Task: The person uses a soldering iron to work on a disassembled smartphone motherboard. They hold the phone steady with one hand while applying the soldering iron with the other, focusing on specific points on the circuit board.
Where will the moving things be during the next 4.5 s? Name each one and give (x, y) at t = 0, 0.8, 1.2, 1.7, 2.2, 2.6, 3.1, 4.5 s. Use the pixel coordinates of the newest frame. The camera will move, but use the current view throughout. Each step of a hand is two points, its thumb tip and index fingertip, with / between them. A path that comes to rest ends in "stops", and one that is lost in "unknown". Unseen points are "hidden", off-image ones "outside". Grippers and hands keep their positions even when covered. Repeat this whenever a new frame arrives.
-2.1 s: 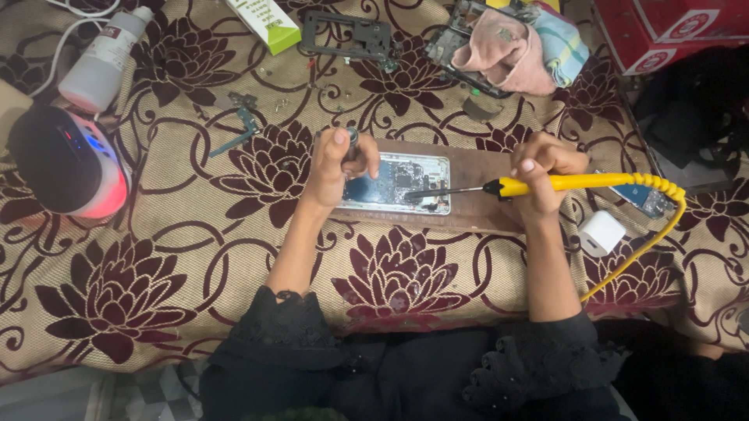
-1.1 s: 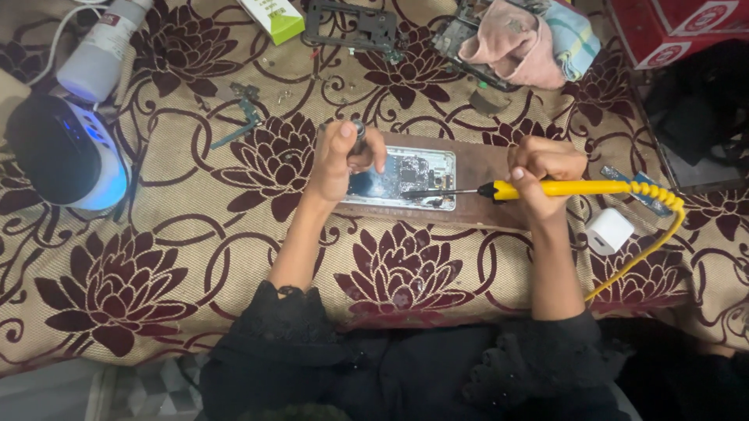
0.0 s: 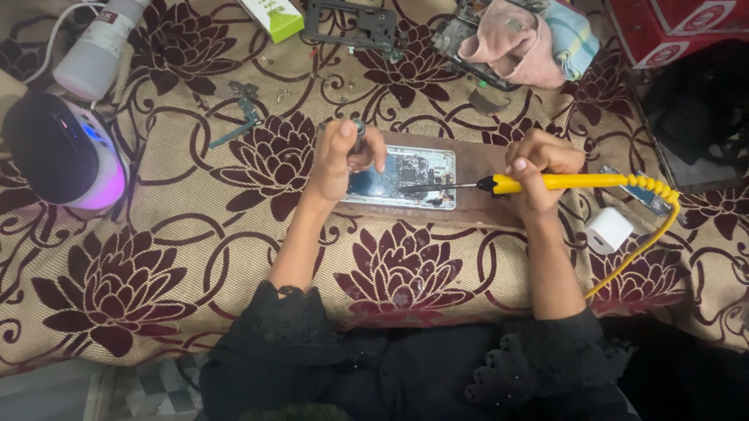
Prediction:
right hand: (517, 159)/(532, 177) (538, 157)/(551, 176) (526, 159)/(539, 178) (522, 166)/(541, 181) (518, 164)/(543, 179) (528, 154)/(544, 175) (520, 161)/(542, 176) (517, 163)/(537, 177)

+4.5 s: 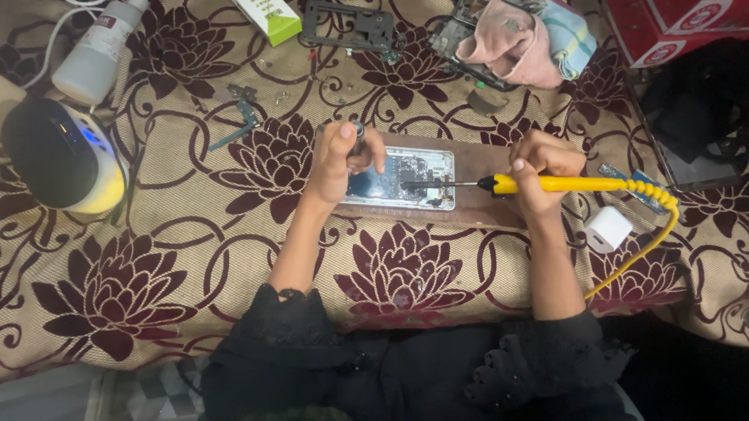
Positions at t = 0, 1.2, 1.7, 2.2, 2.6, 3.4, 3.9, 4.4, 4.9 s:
small metal screwdriver: (357, 138) (354, 131) (353, 134) (345, 132) (351, 135) (352, 133) (345, 131) stops
left hand: (350, 129)/(376, 168) (343, 125)/(374, 163) (340, 126)/(372, 165) (329, 121)/(365, 161) (339, 130)/(370, 165) (339, 129)/(373, 164) (301, 119)/(364, 161) stops

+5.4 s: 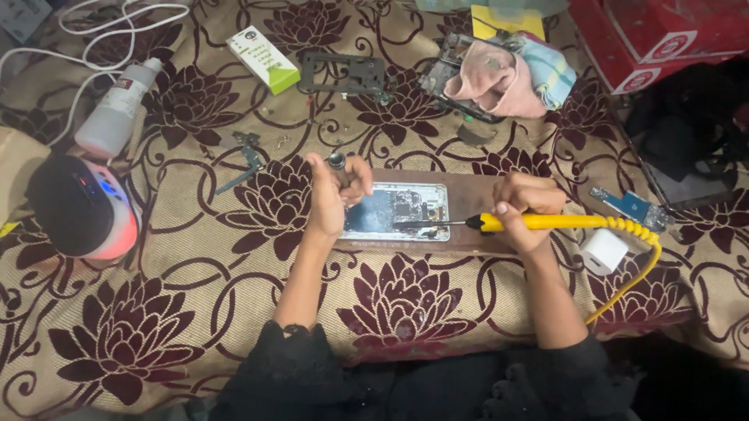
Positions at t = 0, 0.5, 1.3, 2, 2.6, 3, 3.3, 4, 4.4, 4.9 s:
left hand: (306, 159)/(360, 193) (312, 161)/(362, 196) (328, 176)/(368, 200) (344, 170)/(371, 182) (343, 174)/(372, 193) (343, 175)/(372, 192) (338, 168)/(371, 186) (332, 167)/(369, 188) stops

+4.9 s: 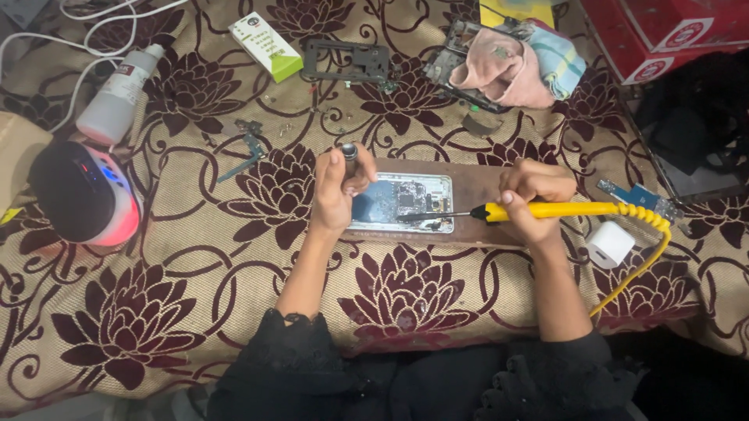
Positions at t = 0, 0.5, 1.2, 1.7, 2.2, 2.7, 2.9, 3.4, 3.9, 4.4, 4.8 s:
small metal screwdriver: (349, 159) (349, 159) (366, 165) (363, 162) (364, 171) (346, 166) stops
left hand: (335, 156)/(370, 180) (333, 155)/(367, 182) (358, 167)/(389, 177) (354, 165)/(391, 167) (350, 163)/(380, 196) (330, 159)/(354, 195) (331, 159)/(355, 193) (333, 155)/(361, 189) stops
right hand: (506, 193)/(527, 205) (505, 194)/(532, 207) (505, 193)/(529, 206) (503, 194)/(529, 208) (503, 194)/(529, 207) (505, 195)/(532, 207) (525, 182)/(541, 201) (513, 189)/(534, 204) stops

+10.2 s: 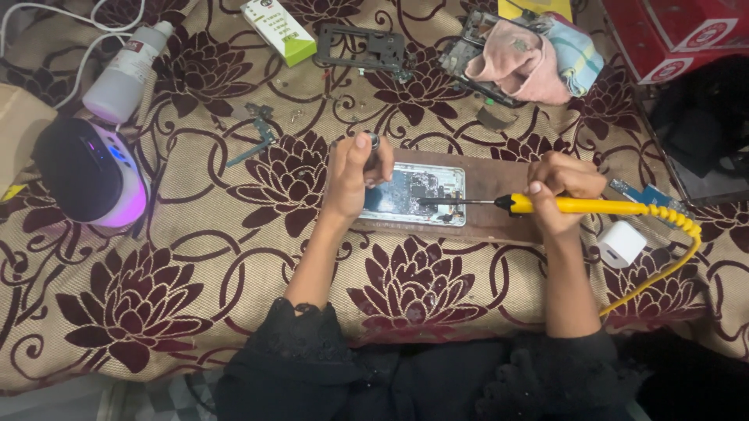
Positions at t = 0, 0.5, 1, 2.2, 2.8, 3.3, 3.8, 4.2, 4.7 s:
right hand: (537, 182)/(559, 198) (542, 181)/(559, 197) (540, 182)/(564, 199) (544, 183)/(559, 200) (542, 186)/(563, 200) (547, 182)/(565, 198) (556, 173)/(573, 193) (547, 175)/(562, 196) (543, 184)/(563, 199)

